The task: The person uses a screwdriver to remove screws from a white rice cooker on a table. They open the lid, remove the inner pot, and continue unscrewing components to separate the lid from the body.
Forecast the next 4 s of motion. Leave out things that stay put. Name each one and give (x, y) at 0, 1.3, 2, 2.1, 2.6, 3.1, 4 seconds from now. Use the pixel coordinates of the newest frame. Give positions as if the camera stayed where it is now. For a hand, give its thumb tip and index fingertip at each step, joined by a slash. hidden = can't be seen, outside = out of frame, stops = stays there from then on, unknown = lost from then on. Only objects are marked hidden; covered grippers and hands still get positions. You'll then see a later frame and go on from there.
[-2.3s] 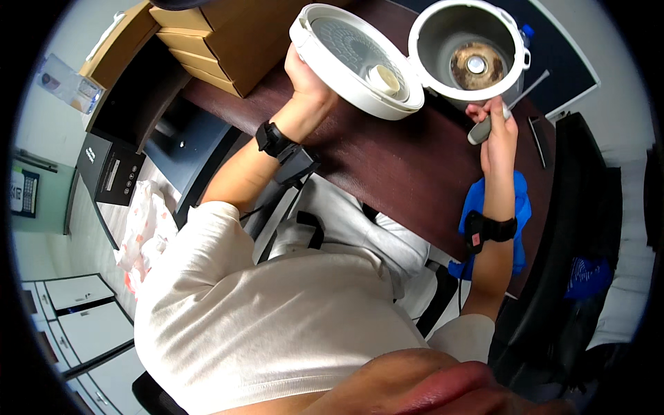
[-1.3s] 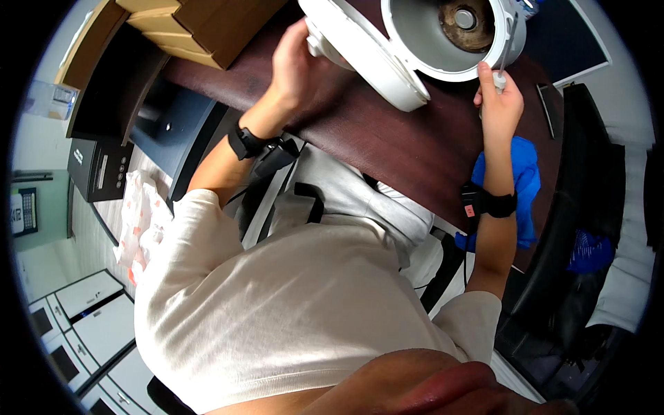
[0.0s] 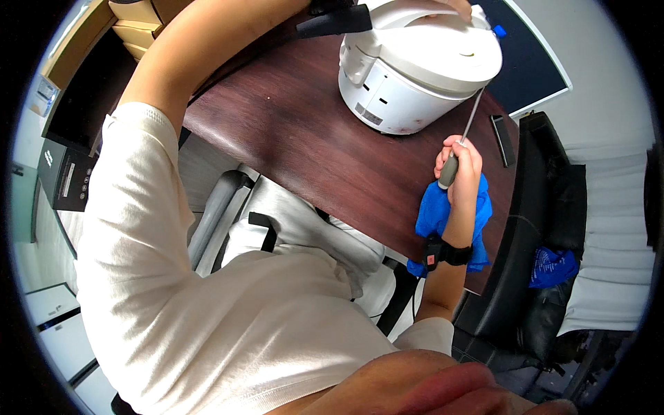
white rice cooker lid: (431, 44) (433, 59) (432, 62) (430, 61) (435, 63) (432, 58) (426, 45)
gray and white screwdriver: (459, 148) (449, 167) (449, 170) (446, 170) (450, 177) (466, 148) (447, 137)
left hand: (471, 21)/(446, 12) (443, 31)/(444, 12) (436, 25)/(443, 9) (436, 24)/(443, 9) (438, 26)/(446, 12) (436, 26)/(451, 9) (421, 18)/(440, 8)
right hand: (455, 140)/(445, 141) (432, 167)/(443, 158) (433, 163)/(445, 152) (432, 163)/(445, 149) (434, 165)/(445, 153) (460, 158)/(466, 168) (444, 168)/(447, 164)

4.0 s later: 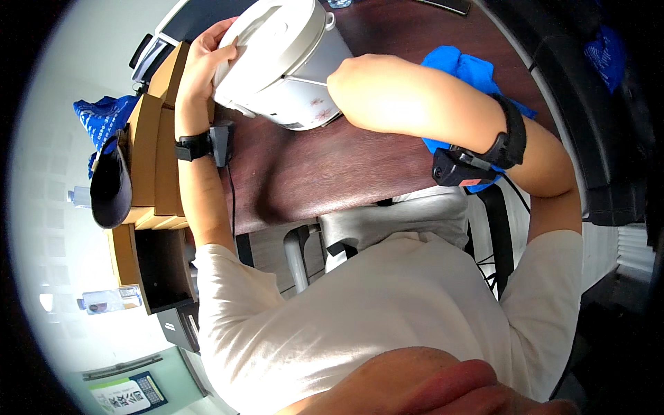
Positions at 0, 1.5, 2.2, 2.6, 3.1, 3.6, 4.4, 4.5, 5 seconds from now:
white rice cooker body: (305, 85) (312, 82) (315, 84) (315, 86) (320, 93) (318, 94) (313, 99) stops
white rice cooker lid: (268, 47) (263, 49) (263, 50) (262, 52) (264, 56) (266, 58) (282, 53) (280, 53) (298, 49)
gray and white screwdriver: (326, 84) (365, 26) (367, 39) (361, 27) (368, 43) (372, 45) (400, 15) (396, 15) (394, 125)
left hand: (235, 47)/(240, 21) (298, 2)/(266, 22) (294, 9)/(268, 25) (294, 14)/(268, 26) (296, 23)/(277, 28) (295, 30)/(275, 26) (255, 34)/(241, 49) (257, 34)/(243, 49) (274, 31)/(264, 45)
right hand: (355, 102)/(356, 96) (362, 26)/(386, 39) (364, 43)/(385, 52) (364, 25)/(379, 29) (365, 44)/(400, 56) (373, 47)/(407, 61) (390, 23)/(425, 47) (389, 22)/(424, 49) (388, 143)/(370, 121)

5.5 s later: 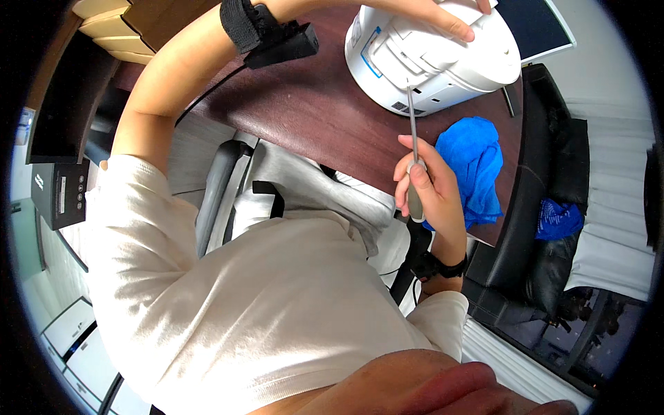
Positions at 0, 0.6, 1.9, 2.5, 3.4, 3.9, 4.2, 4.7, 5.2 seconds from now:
white rice cooker body: (417, 71) (416, 58) (429, 43) (439, 49) stops
white rice cooker lid: (465, 39) (464, 33) (449, 19) (449, 6) (453, 10) stops
gray and white screwdriver: (416, 164) (426, 168) (460, 129) (495, 129) (481, 131) (483, 135) (487, 132) (506, 123) (499, 125)
left hand: (467, 38)/(475, 5) (475, 18)/(464, 1) (479, 25)/outside (475, 33)/(492, 1) (483, 34)/(491, 3) stops
right hand: (410, 165)/(397, 139) (415, 180)/(417, 142) (452, 132)/(446, 117) (486, 133)/(497, 143) (474, 130)/(472, 147) (496, 145)/(485, 128) (495, 147)/(487, 127) (515, 135)/(510, 125) (508, 134)/(503, 124)

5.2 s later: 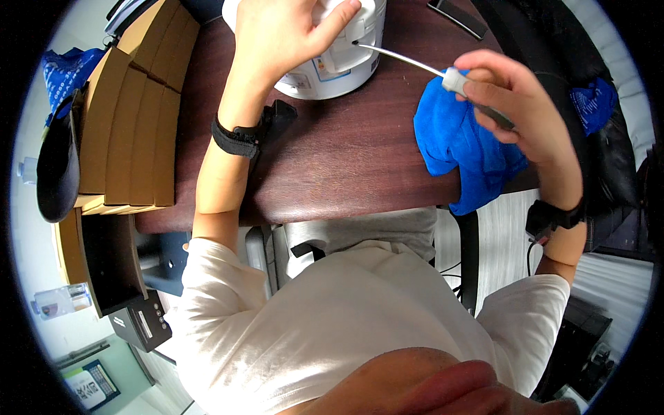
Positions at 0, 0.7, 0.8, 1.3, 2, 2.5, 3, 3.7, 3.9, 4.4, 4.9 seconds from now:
white rice cooker lid: (311, 8) (305, 10) (307, 10) (308, 13) (236, 13) (234, 18) (232, 17) (235, 12) (234, 10) (234, 13) (252, 31)
gray and white screwdriver: (450, 79) (441, 84) (440, 84) (450, 59) (449, 64) (435, 66) (439, 87) (410, 111) (404, 117) (409, 112) (411, 125)
left hand: outside (339, 18)/outside (343, 18)/outside (360, 12)/outside (357, 7)/outside outside outside outside outside outside (330, 11)/outside
right hand: (464, 84)/(456, 73) (436, 93)/(458, 101) (433, 95)/(456, 103) (445, 72)/(469, 68) (478, 82)/(468, 58) (465, 81)/(453, 65) (483, 111)/(466, 90) (433, 119)/(405, 134) (430, 125)/(392, 137) (436, 120)/(401, 135) (436, 139)/(402, 153)

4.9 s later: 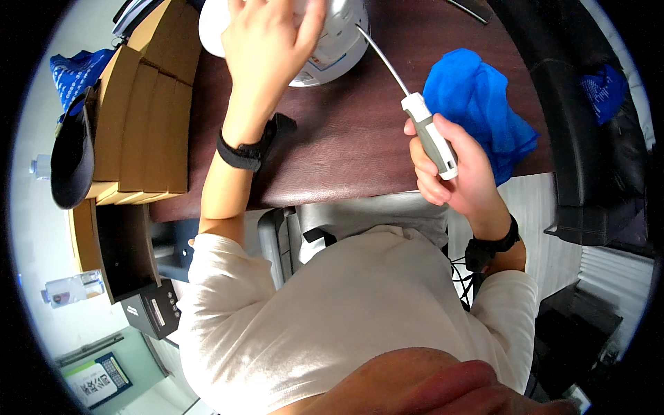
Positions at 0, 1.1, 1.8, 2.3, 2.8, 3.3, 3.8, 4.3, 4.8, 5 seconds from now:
white rice cooker body: (329, 48) (281, 67) (285, 70) (264, 80) (288, 83) (252, 51) (249, 63) (249, 63) (243, 63) (240, 64)
white rice cooker lid: (254, 21) (221, 101) (224, 106) (222, 104) (228, 108) (221, 104) (201, 114) (195, 130) (196, 139) (195, 138)
gray and white screwdriver: (413, 103) (363, 147) (365, 142) (374, 115) (371, 124) (373, 88) (393, 83) (326, 19) (319, 27) (310, 26)
left hand: outside (266, 109)/(225, 117) (271, 119)/(235, 127) (263, 114)/(234, 119) (271, 110)/(240, 120) (263, 112)/(233, 119) (227, 111)/(213, 124) (176, 126)/(193, 129) (148, 148)/(166, 123) (149, 146)/(168, 122)
right hand: (439, 115)/(406, 131) (370, 166)/(375, 170) (373, 161)/(377, 161) (379, 125)/(388, 138) (366, 139)/(380, 137) (375, 103)/(376, 84) (390, 97)/(396, 94) (295, 32)/(307, 22) (292, 52)/(303, 5) (283, 63)/(294, 3)

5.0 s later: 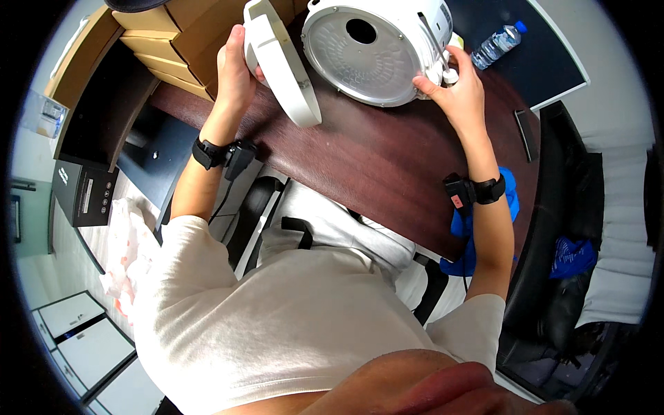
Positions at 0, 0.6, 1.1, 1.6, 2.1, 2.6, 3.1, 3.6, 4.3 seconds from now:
white rice cooker body: (376, 47) (374, 50) (404, 37) (429, 61) (434, 69) (434, 69) (434, 69) (446, 81) (424, 81)
white rice cooker lid: (280, 64) (277, 68) (269, 76) (290, 67) (338, 59) (332, 69) (335, 92) (359, 103) (359, 103)
gray and white screwdriver: (449, 76) (444, 80) (476, 62) (492, 95) (494, 111) (493, 162) (498, 155) (505, 151) (505, 149)
left hand: (229, 29)/(262, 26) (223, 30)/(249, 21) (212, 36)/(244, 28) (232, 19)/(272, 16) (341, 31)/(328, 50) (355, 74)/(325, 66) (353, 105)/(350, 80) (477, 88)/(506, 55) (463, 87)/(485, 46)
right hand: (410, 81)/(450, 47) (404, 90)/(444, 51) (447, 47)/(455, 61) (492, 60)/(466, 81) (503, 98)/(483, 107) (487, 164)/(496, 156) (493, 162)/(504, 151) (499, 160)/(511, 145) (499, 156)/(509, 140)

